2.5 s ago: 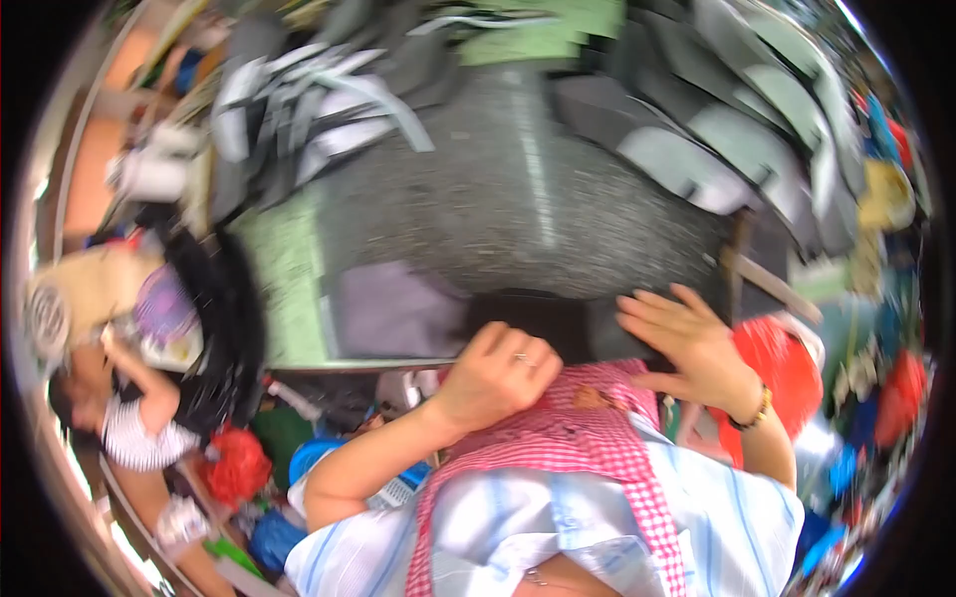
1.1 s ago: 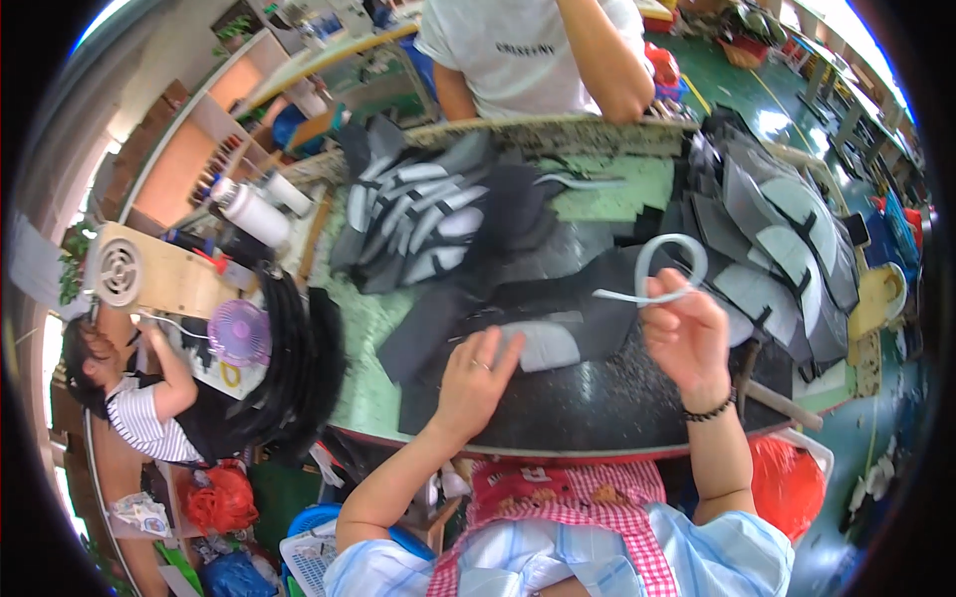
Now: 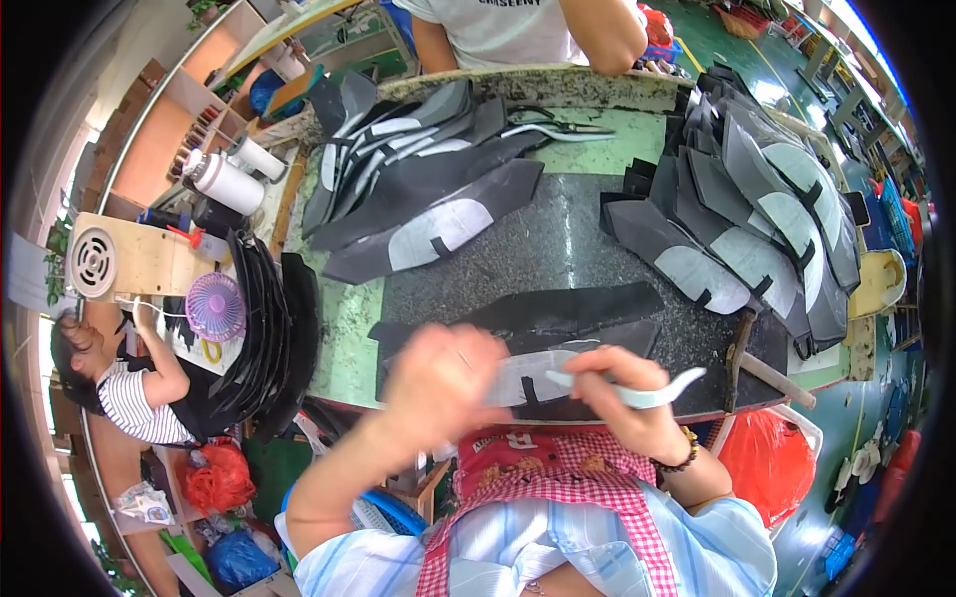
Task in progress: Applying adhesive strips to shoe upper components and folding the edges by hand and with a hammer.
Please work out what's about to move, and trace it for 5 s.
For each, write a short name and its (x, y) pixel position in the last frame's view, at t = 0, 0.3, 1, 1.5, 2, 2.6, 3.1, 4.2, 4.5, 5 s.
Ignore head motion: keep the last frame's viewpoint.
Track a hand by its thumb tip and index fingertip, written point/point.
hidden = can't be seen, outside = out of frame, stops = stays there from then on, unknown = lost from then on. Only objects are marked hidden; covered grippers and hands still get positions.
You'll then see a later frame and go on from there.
black and grey shoe upper: (526, 346) (559, 360) (559, 362) (557, 356) (561, 354) (556, 357) (588, 383) (559, 391) (534, 389) (549, 395)
white adhesive strip: (635, 397) (581, 427) (541, 373) (545, 365) (567, 364) (557, 369) (485, 349) stops
left hand: (499, 409)/(502, 355) (554, 434)/(557, 391) (476, 380)/(469, 383) (566, 431)/(557, 396) (575, 431)/(578, 366) (569, 441)/(580, 385) (595, 387)/(604, 361) (506, 414)/(516, 377) (496, 409)/(508, 381) (483, 426)/(474, 366)
right hand: (581, 384)/(566, 368) (572, 425)/(555, 418) (575, 380)/(581, 367) (579, 375)/(588, 359) (627, 364)/(633, 348) (638, 373)/(656, 351) (633, 410)/(631, 381) (597, 429)/(585, 388) (548, 406)/(542, 367) (517, 405)/(511, 366)

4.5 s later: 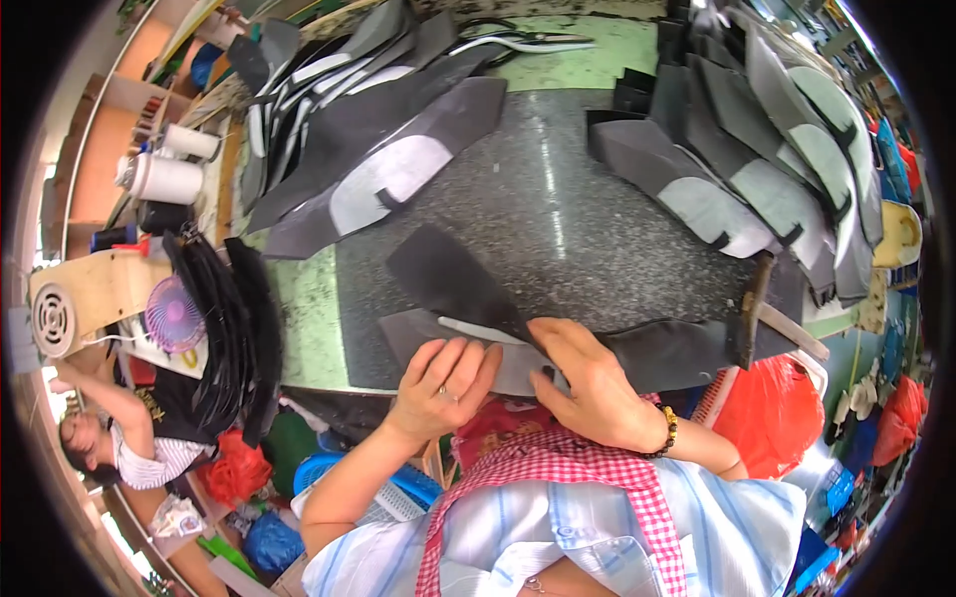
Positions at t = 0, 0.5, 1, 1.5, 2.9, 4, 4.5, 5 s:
black and grey shoe upper: (523, 352) (540, 356) (539, 362) (548, 354) (503, 354) (524, 352) (261, 298) hidden
left hand: (483, 376)/(491, 346) (472, 391)/(451, 330) (412, 314)/(405, 318) (437, 349)/(427, 316) (605, 308)/(590, 314) (500, 389)/(509, 360) (286, 332)/(290, 328) (371, 209)/(363, 159)
right hand: (541, 373)/(530, 328) (504, 376)/(493, 331) (492, 427)/(479, 366) (500, 409)/(462, 341) (636, 387)/(630, 363) (657, 389)/(649, 348) (717, 313)/(707, 292) (626, 296)/(617, 275)

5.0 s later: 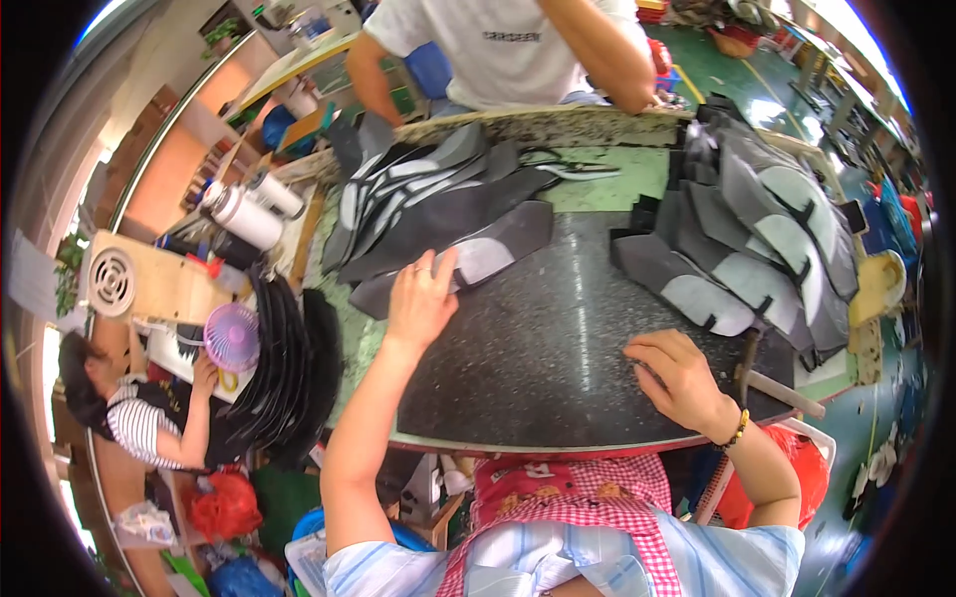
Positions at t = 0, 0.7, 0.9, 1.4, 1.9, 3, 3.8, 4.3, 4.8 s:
black and grey shoe upper: (456, 242) (542, 347) (572, 397) (596, 398) (590, 397) (588, 391) (612, 387) (597, 394) (597, 393)
white adhesive strip: (577, 175) (557, 147) (547, 245) (624, 425) (586, 426) (582, 409) (568, 412) (493, 220) (493, 220)
hammer with wooden handle: (768, 387) (768, 387) (768, 387) (768, 387) (768, 387) (768, 387) (762, 383) (755, 421) (667, 411)
left hand: (445, 290)/(447, 248) (549, 404)/(551, 381) (587, 455)/(591, 436) (505, 394)/(534, 398) (509, 416)/(508, 414) (595, 465)/(587, 424) (589, 389)/(563, 388) (610, 426)/(608, 390) (609, 421)/(607, 399)
right hand: (641, 370)/(634, 352) (573, 147)/(578, 152) (564, 213)/(562, 236) (627, 416)/(599, 411) (606, 432)/(600, 413) (635, 416)/(639, 405) (765, 399)/(766, 374) (732, 437)/(734, 410) (661, 421)/(658, 392)

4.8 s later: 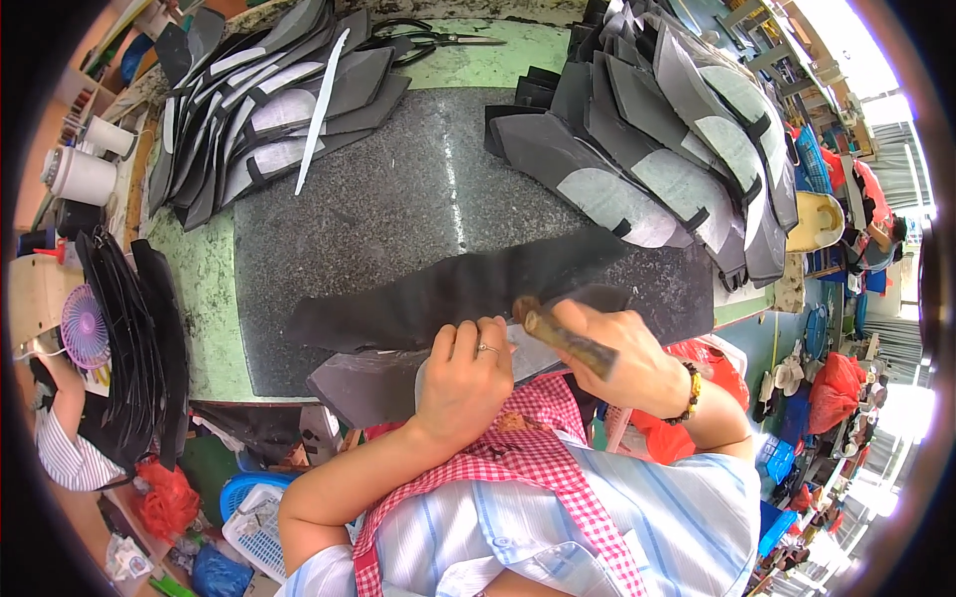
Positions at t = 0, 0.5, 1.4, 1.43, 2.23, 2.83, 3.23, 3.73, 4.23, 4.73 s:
black and grey shoe upper: (478, 318) (476, 319) (471, 330) (471, 330) (471, 330) (460, 336) (458, 327) (471, 323) (465, 317) (463, 316)
white adhesive strip: (321, 109) (321, 109) (321, 109) (321, 109) (597, 364) (465, 345) (462, 339) (478, 334) (473, 331) (392, 330)
hammer with wooden handle: (571, 339) (556, 344) (683, 319) (678, 315) (675, 288) stops
left hand: (499, 350)/(492, 323) (502, 357)/(488, 337) (341, 233)/(308, 216) (325, 216)/(294, 202) (439, 407)/(436, 396) (377, 359)/(369, 367) (480, 397)/(458, 370) (514, 399)/(497, 330) (473, 379)/(487, 330) (500, 319)/(516, 254)
right hand: (564, 349)/(558, 317) (546, 347)/(533, 315) (673, 319)/(679, 293) (673, 317)/(675, 293) (572, 374)/(548, 342) (485, 343)/(497, 333) (483, 339)/(498, 324) (546, 318)/(552, 303) (559, 304)/(577, 278) (569, 351)/(562, 328)

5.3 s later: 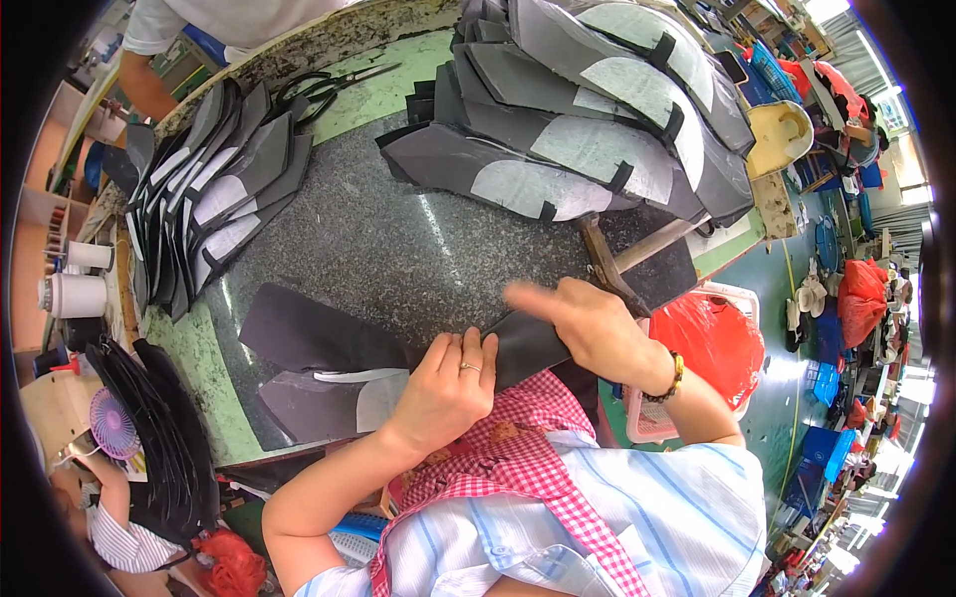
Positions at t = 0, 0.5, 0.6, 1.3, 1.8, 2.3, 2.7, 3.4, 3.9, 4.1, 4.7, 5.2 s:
black and grey shoe upper: (418, 366) (429, 367) (432, 360) (416, 376) (441, 375) (444, 381) (439, 387) (417, 382) (420, 377) (414, 370) (414, 376) (413, 363)
left hand: (472, 373)/(481, 337) (435, 414)/(440, 381) (386, 416)/(396, 382) (389, 422)/(351, 374) (381, 427)/(351, 392) (303, 351)/(298, 368) (299, 358)/(289, 367) (373, 420)/(346, 378) (418, 426)/(410, 403) (398, 384)/(389, 383) (433, 424)/(429, 401) (447, 411)/(413, 372)
right hand: (560, 323)/(516, 297) (502, 392)/(470, 333) (500, 390)/(471, 345) (403, 381)/(383, 350) (421, 417)/(380, 386) (408, 440)/(365, 385) (395, 425)/(367, 391) (465, 434)/(434, 394) (468, 419)/(438, 385) (452, 404)/(426, 364) (444, 390)/(418, 364) (430, 369)/(411, 348)

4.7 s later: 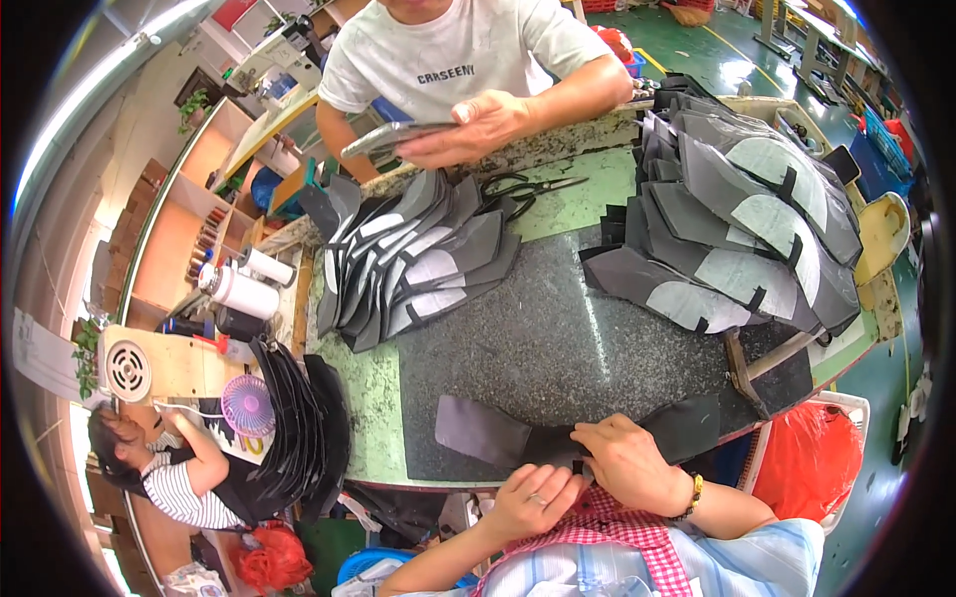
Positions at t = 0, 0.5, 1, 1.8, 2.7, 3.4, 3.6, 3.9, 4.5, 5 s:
black and grey shoe upper: (568, 443) (569, 432) (567, 446) (570, 447) (307, 417) hidden hidden hidden hidden hidden
left hand: (570, 486)/(576, 464) (584, 479)/(567, 440) (528, 473)/(545, 441) (555, 480)/(568, 461) (299, 414)/(293, 422) (427, 363)/(419, 343) (467, 359)/(462, 346) (458, 369)/(453, 356) (466, 368)/(461, 353) (466, 369)/(461, 352)
right hand: (589, 459)/(575, 434) (586, 437)/(574, 418) (585, 493)/(575, 456) (670, 458)/(658, 416) (703, 433)/(698, 422) (860, 453)/(857, 449) (839, 493)/(839, 497) (812, 407)/(814, 405) (859, 442)/(857, 444) unknown

